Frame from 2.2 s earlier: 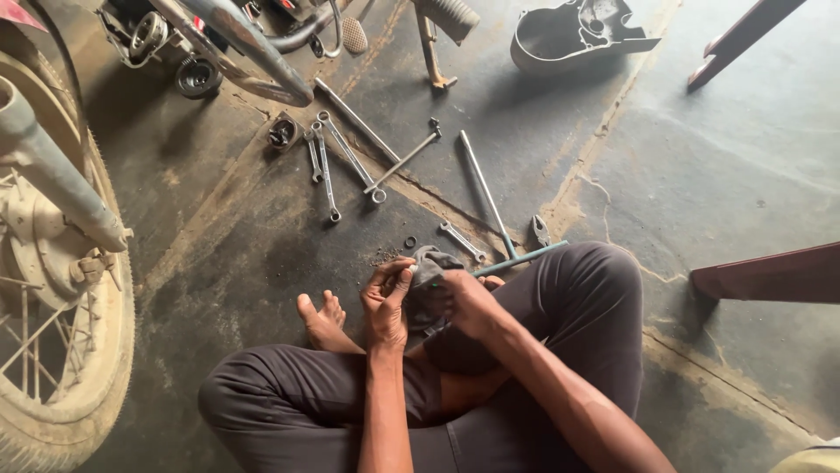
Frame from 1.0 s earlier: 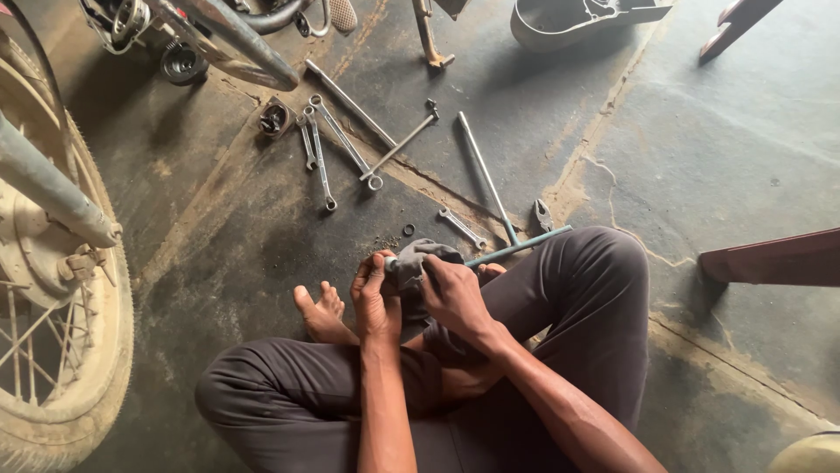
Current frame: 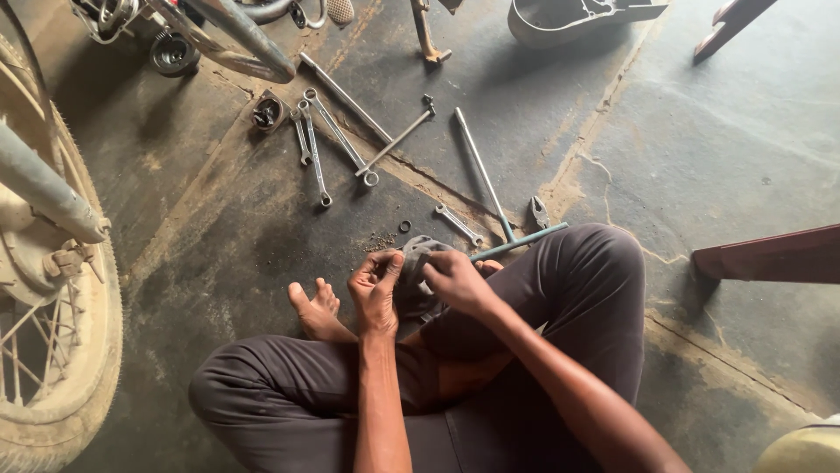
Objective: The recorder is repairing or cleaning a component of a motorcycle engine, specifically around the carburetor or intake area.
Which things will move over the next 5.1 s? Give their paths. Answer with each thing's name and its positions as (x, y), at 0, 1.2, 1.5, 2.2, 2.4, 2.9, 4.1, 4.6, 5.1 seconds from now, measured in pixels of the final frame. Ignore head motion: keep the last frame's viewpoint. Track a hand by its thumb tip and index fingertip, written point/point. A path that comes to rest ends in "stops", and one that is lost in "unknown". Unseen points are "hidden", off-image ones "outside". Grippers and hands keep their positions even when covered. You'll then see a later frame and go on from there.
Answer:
small cylindrical metal cup: (398, 264) (401, 267) (402, 265) (396, 265) (397, 264) (400, 262) (381, 259) (364, 263) (396, 260)
left hand: (399, 258)/(395, 254) (402, 261)/(398, 264) (400, 264)/(395, 261) (395, 257)/(391, 257) (397, 259)/(393, 259) (400, 261)/(394, 261) (366, 256)/(364, 256) (348, 262)/(355, 257) (389, 257)/(387, 257)
right hand: (423, 269)/(422, 273) (421, 278)/(417, 271) (428, 267)/(432, 281) (417, 274)/(420, 271) (420, 275)/(421, 272) (422, 263)/(410, 260) (428, 263)/(427, 261) (418, 273)/(413, 269) (408, 264)/(422, 265)

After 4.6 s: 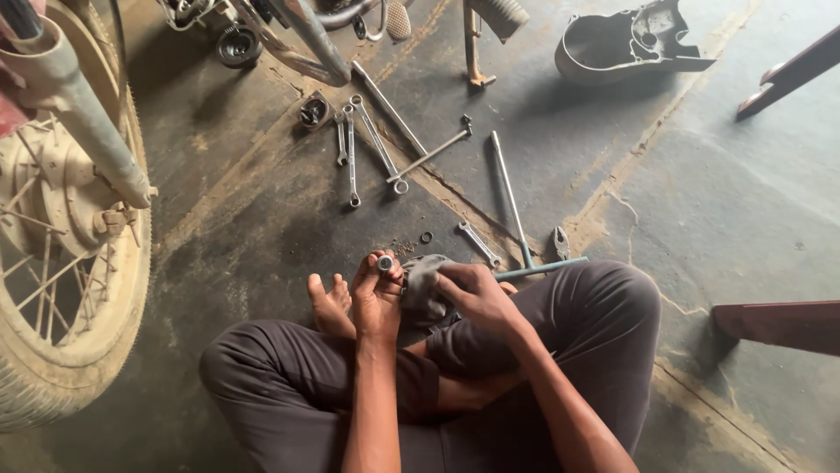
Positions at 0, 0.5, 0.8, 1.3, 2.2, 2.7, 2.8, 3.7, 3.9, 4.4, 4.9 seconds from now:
small cylindrical metal cup: (386, 264) (416, 265) (419, 267) (417, 268) (388, 266) (406, 270) (405, 269) (403, 267) (398, 265) (416, 267) (420, 269)
left hand: (371, 260)/(379, 257) (411, 261)/(408, 261) (415, 265)/(411, 262) (420, 264)/(418, 262) (380, 262)/(378, 259) (397, 260)/(397, 260) (390, 260)/(393, 259) (390, 258)/(397, 258) (383, 261)/(392, 259) (413, 258)/(414, 258) (418, 264)/(416, 264)

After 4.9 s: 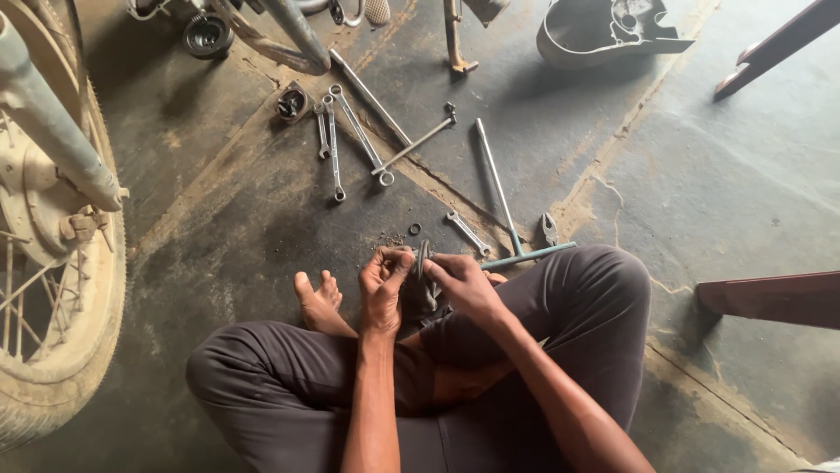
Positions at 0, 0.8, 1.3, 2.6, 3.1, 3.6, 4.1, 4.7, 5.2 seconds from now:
small cylindrical metal cup: (409, 261) (410, 262) (412, 262) (405, 264) (408, 268) (371, 260) (368, 261) (400, 262) (404, 263)
left hand: (407, 257)/(405, 257) (409, 253)/(406, 254) (406, 258)/(405, 255) (401, 258)/(400, 261) (404, 263)/(403, 263) (353, 256)/(359, 253) (356, 257)/(355, 256) (398, 252)/(400, 260) (405, 256)/(407, 262)
right hand: (426, 265)/(424, 273) (420, 278)/(427, 275) (429, 266)/(418, 275) (415, 280)/(422, 277) (422, 276)/(416, 288) (430, 275)/(419, 293) (423, 282)/(415, 292) (407, 279)/(418, 282) (417, 277)/(426, 283)

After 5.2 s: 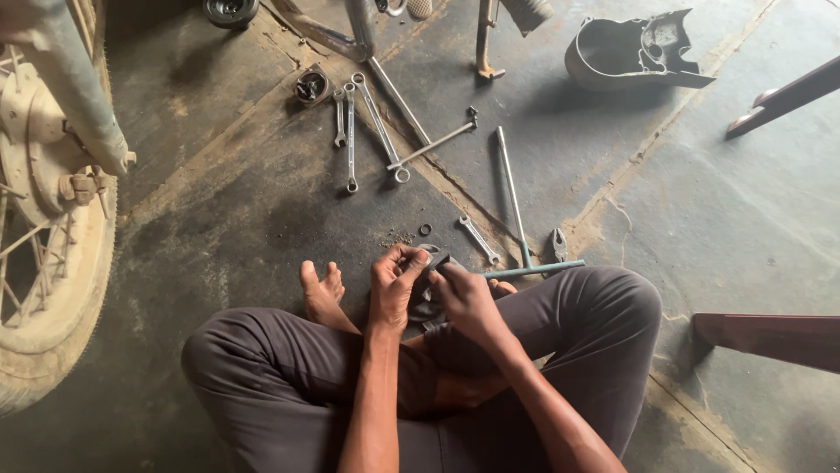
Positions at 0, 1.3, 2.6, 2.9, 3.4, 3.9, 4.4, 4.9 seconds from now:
grey cleaning rag: (427, 279) (437, 290) (442, 284) (443, 281) (450, 292) (449, 282) (451, 287) (439, 278)
small cylindrical metal cup: (423, 260) (430, 272) (423, 269) (423, 272) (425, 272) (419, 269) (424, 274) (369, 253)
left hand: (425, 253)/(424, 259) (425, 265)/(422, 263) (421, 266)/(419, 260) (422, 266)/(419, 262) (418, 270)/(425, 260) (417, 264)/(416, 258) (413, 264)/(415, 256) (357, 256)/(354, 241)
right hand: (433, 276)/(440, 283) (440, 276)/(427, 287) (434, 286)/(444, 285) (433, 295)/(438, 292) (435, 282)/(432, 276) (432, 293)/(439, 292) (442, 277)/(434, 297) (436, 296)/(430, 310)

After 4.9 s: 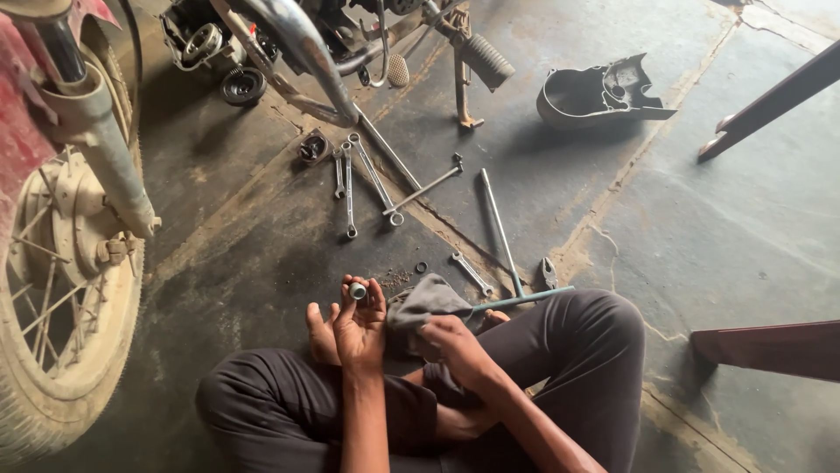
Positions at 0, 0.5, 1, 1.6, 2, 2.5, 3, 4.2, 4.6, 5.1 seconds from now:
small cylindrical metal cup: (358, 290) (355, 291) (357, 291) (382, 303) (389, 310) (380, 318) (392, 311) hidden (401, 307) (407, 301)
black rubber O-ring: (420, 267) (420, 267) (420, 267) (420, 267) (420, 265) (428, 263) (433, 284) hidden (418, 296) (414, 295)
small green screwdriver: hidden (390, 319) (390, 319) (390, 319) (390, 319) (390, 319) (390, 319) (436, 278) (424, 275) (427, 275)
left hand: (347, 294)/(345, 280) (348, 293)/(344, 288) (351, 292)/(347, 287) (370, 301)/(372, 298) (382, 300)/(383, 296) (377, 309)/(375, 297) (393, 310)/(387, 302) (399, 307)/(397, 308) (397, 299)/(399, 296) (411, 298)/(409, 298)
right hand: (422, 328)/(418, 342) (403, 343)/(413, 340) (405, 336)/(420, 340) (412, 308)/(414, 304) (417, 267)/(422, 253) (421, 263)/(421, 257) (428, 293)/(427, 279) (446, 276)/(452, 271) (413, 300)/(416, 293) (415, 304)/(412, 298)

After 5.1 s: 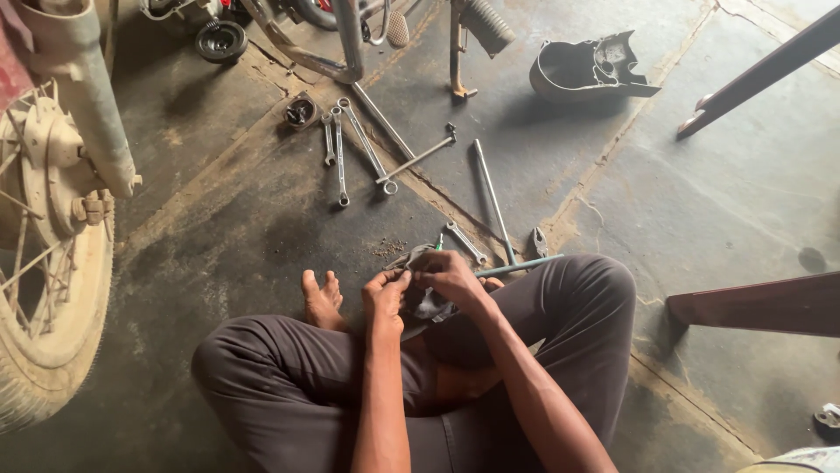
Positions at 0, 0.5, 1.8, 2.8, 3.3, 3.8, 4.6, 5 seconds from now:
small green screwdriver: (440, 243) hidden (424, 247) stops
left hand: (408, 273)/(405, 273) (408, 274)/(404, 272) (403, 273)/(399, 269) (405, 272)/(404, 267) (408, 271)/(405, 271) (410, 268)/(410, 264) (394, 263)/(397, 263) (412, 270)/(411, 262)
right hand: (416, 277)/(413, 271) (421, 263)/(426, 257) (412, 272)/(411, 264) (415, 272)/(415, 265) (418, 269)/(419, 265) (423, 258)/(426, 257) (426, 268)/(426, 274) (420, 259)/(423, 259)

